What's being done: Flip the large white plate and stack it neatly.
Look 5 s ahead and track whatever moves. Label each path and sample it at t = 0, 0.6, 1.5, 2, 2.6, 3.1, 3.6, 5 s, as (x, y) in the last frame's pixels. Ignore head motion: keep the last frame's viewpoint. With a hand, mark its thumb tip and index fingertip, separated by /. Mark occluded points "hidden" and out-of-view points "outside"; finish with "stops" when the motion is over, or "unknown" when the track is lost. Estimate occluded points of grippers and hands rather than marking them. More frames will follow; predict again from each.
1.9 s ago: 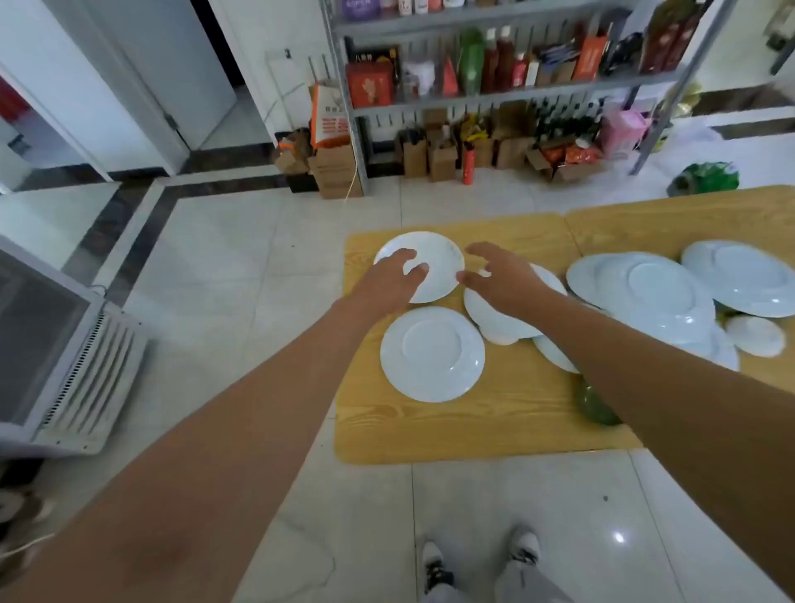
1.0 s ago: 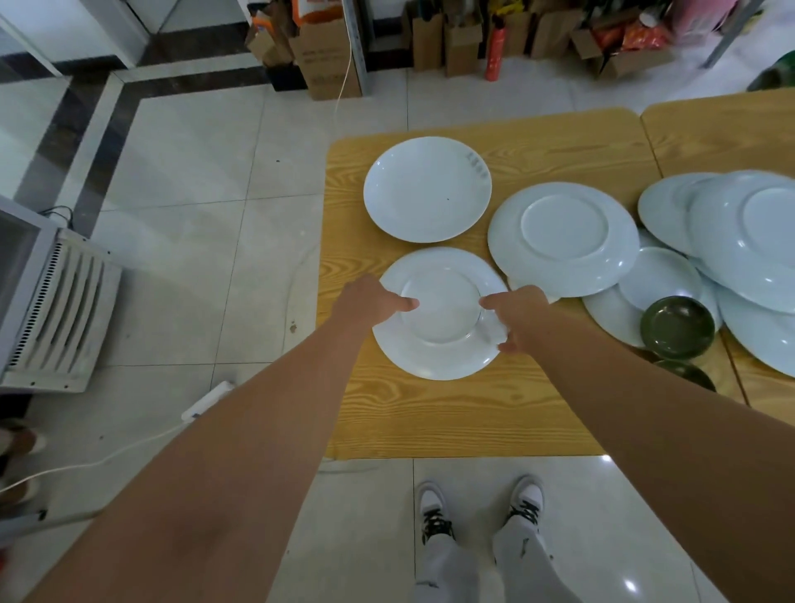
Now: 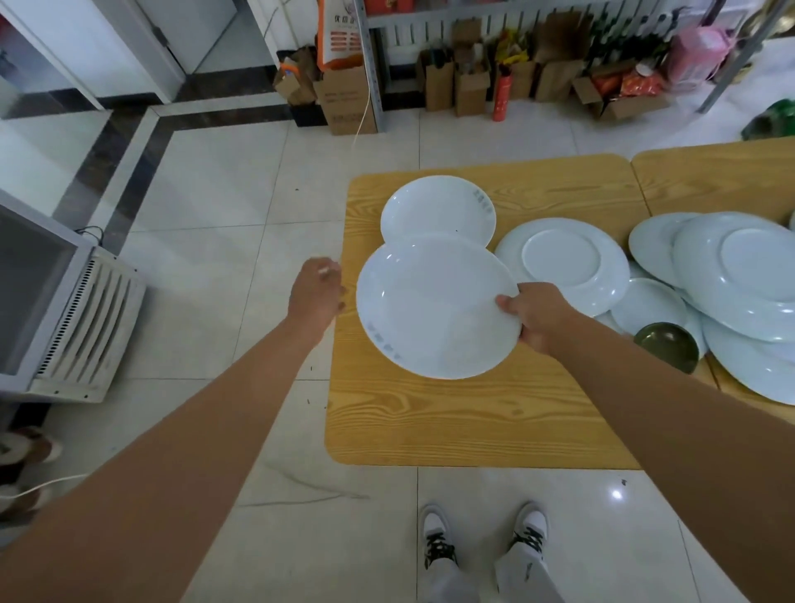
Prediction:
large white plate: (439, 306) (420, 350) (430, 367) stops
large white plate: (563, 264) (563, 264) (563, 264) (563, 264) (567, 265) (564, 266) (571, 263) (494, 239)
left hand: (339, 272)/(345, 262) (363, 327)/(362, 316) (371, 305)/(365, 289) (491, 264)/(485, 259) (522, 250)/(489, 261) (531, 261)/(491, 262) (538, 257)/(498, 257) (422, 241)/(428, 211)
right hand: (495, 300)/(495, 295) (463, 388)/(470, 383) (504, 356)/(507, 370) (613, 266)/(616, 274) (635, 237)/(650, 237) (615, 242)/(621, 245) (621, 235)/(629, 240) (574, 235)/(571, 209)

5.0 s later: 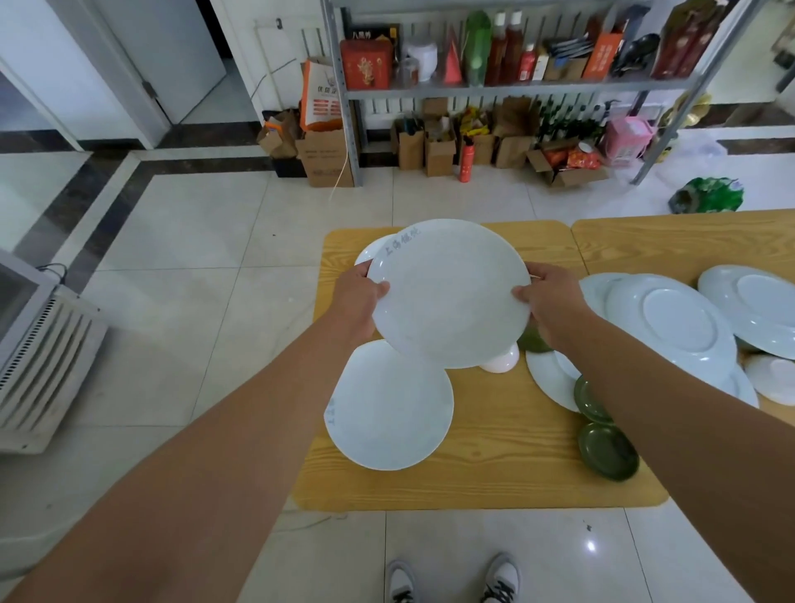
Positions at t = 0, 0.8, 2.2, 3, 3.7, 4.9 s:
large white plate: (450, 293) (386, 396) (390, 400) stops
large white plate: (370, 251) (370, 251) (370, 251) (396, 235) (404, 245) (377, 284)
left hand: (387, 293)/(393, 267) (321, 392)/(321, 385) (329, 395)/(322, 396) (363, 271)/(360, 264) (363, 286)/(360, 286) (347, 325)/(345, 327)
right hand: (516, 292)/(515, 269) (451, 383)/(445, 391) (450, 389)/(453, 397) (439, 264)/(450, 264) (447, 281)/(448, 281) (436, 313)/(427, 305)

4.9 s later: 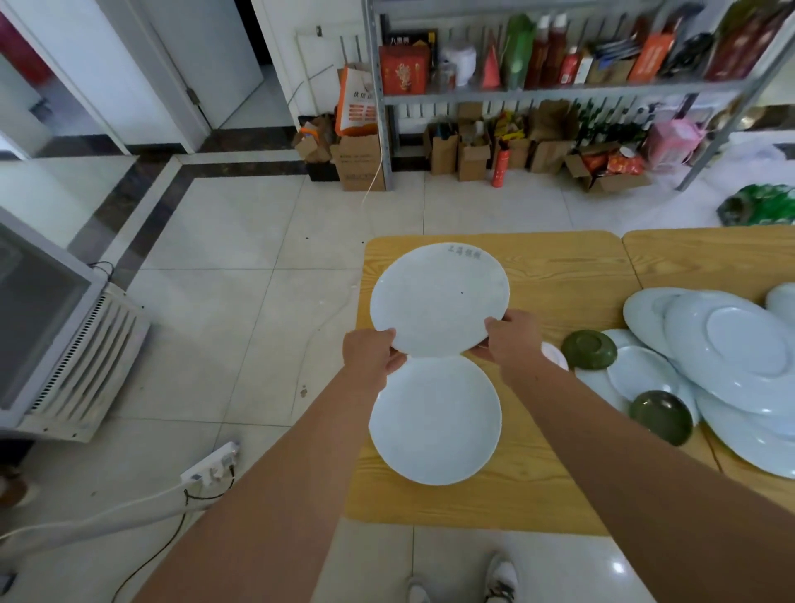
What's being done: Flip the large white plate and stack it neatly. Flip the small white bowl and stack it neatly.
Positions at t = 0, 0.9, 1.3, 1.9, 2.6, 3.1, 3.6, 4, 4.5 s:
large white plate: (440, 300) (441, 418) (439, 422) (434, 418) (433, 415) (449, 398) stops
left hand: (396, 336)/(395, 339) (375, 433)/(367, 435) (376, 435)/(368, 437) (377, 434)/(368, 433) (376, 422)/(373, 426) (365, 403)/(361, 411) (509, 352)/(505, 341) (542, 354)/(518, 339) (546, 358)/(525, 345)
right hand: (490, 327)/(481, 319) (506, 411)/(509, 425) (501, 419)/(505, 432) (495, 416)/(500, 429) (497, 416)/(494, 431) (505, 406)/(500, 418) (577, 365)/(589, 346) (562, 358)/(569, 362) (561, 358)/(561, 362)

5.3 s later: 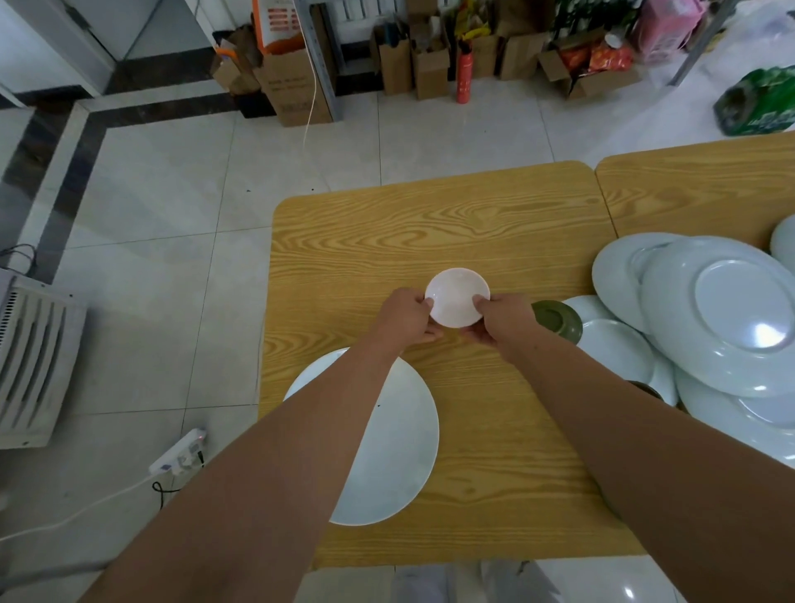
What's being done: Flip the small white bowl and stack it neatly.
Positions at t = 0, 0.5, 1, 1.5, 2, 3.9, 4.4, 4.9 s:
small green bowl: (558, 322) (558, 322) (558, 322) (547, 326) (547, 327) (480, 370) stops
left hand: (427, 305)/(430, 307) (430, 313)/(428, 308) (416, 299)/(414, 299) (526, 326)/(519, 336) (534, 319)/(519, 339) (441, 346)/(443, 337) (479, 362)/(477, 350) (583, 394)/(578, 381)

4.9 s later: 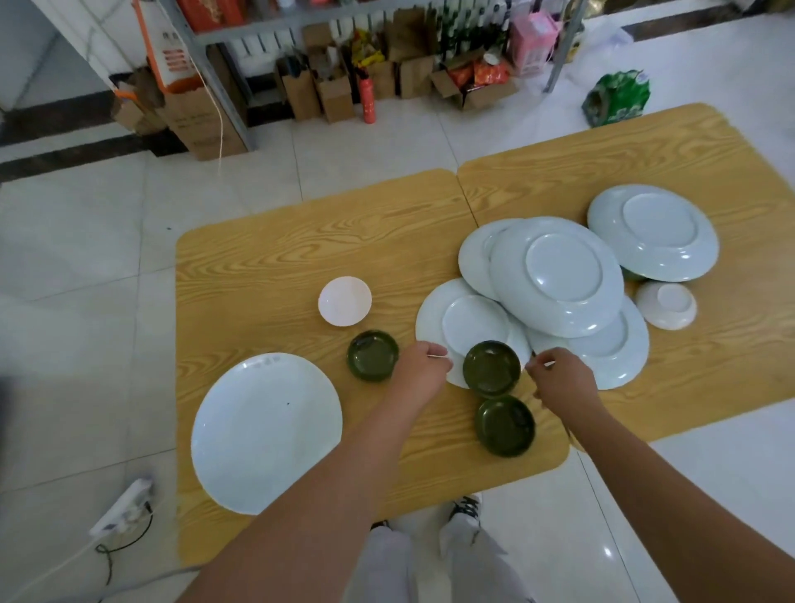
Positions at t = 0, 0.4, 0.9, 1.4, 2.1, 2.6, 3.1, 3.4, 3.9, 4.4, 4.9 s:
small green bowl: (491, 368) (492, 368) (483, 343) (384, 333) (368, 355) stops
small green bowl: (504, 425) (504, 425) (504, 425) (504, 425) (504, 425) (504, 425) (504, 425) (504, 425) (504, 425) (501, 423) (396, 339)
left hand: (449, 358)/(447, 349) (451, 357)/(449, 349) (425, 338)/(423, 331) (333, 329)/(335, 322) (327, 343)/(328, 343) (339, 348)/(341, 341) (370, 356)/(371, 351) (438, 371)/(438, 367) (470, 394)/(469, 388) (472, 395)/(474, 390) (357, 333)/(368, 337)
right hand: (531, 361)/(535, 361) (513, 364)/(521, 358) (507, 342)/(505, 351) (412, 333)/(415, 338) (402, 343)/(401, 336) (400, 343)/(402, 337) (417, 342)/(425, 334) (493, 359)/(497, 353) (531, 407)/(539, 398) (530, 412)/(525, 408) (429, 333)/(425, 326)

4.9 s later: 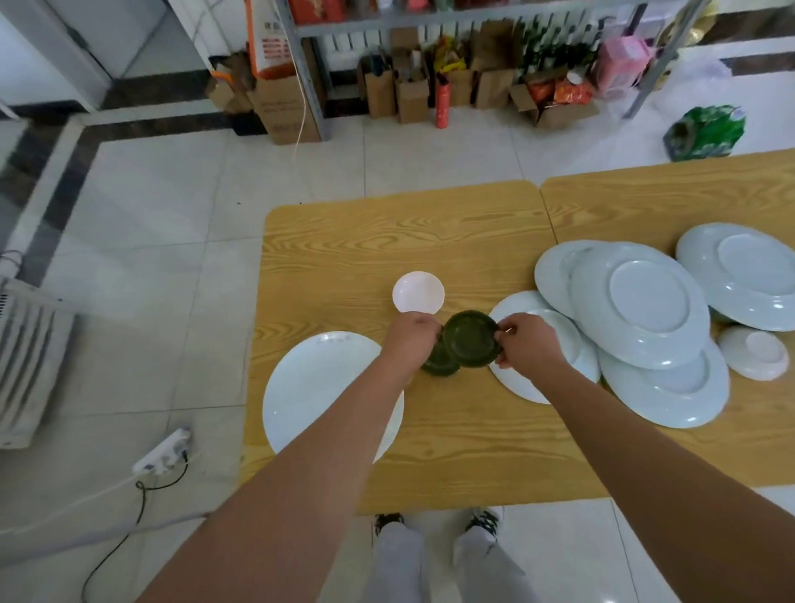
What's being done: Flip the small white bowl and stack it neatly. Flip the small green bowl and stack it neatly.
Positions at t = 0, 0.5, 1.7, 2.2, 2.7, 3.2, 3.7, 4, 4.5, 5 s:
small green bowl: (472, 338) (444, 338) (444, 349) stops
large white plate: (640, 303) (640, 303) (640, 303) (640, 303) (642, 302) (636, 304) (636, 291) (601, 248) (398, 286) (324, 377)
left hand: (434, 326)/(445, 331) (416, 323)/(423, 330) (445, 315)/(448, 312) (580, 296)/(586, 297) (603, 302)/(572, 306) (612, 306)/(563, 300) (604, 288)/(565, 297) (509, 243)/(510, 258) (324, 296)/(317, 260) (244, 371)/(247, 379)
right hand: (500, 338)/(496, 331) (469, 331)/(467, 329) (484, 330)/(489, 327) (654, 304)/(656, 306) (689, 290)/(710, 298) (677, 303)/(697, 307) (687, 289)/(721, 284) (740, 212)/(687, 242) (477, 284)/(492, 246) (399, 355)/(394, 374)

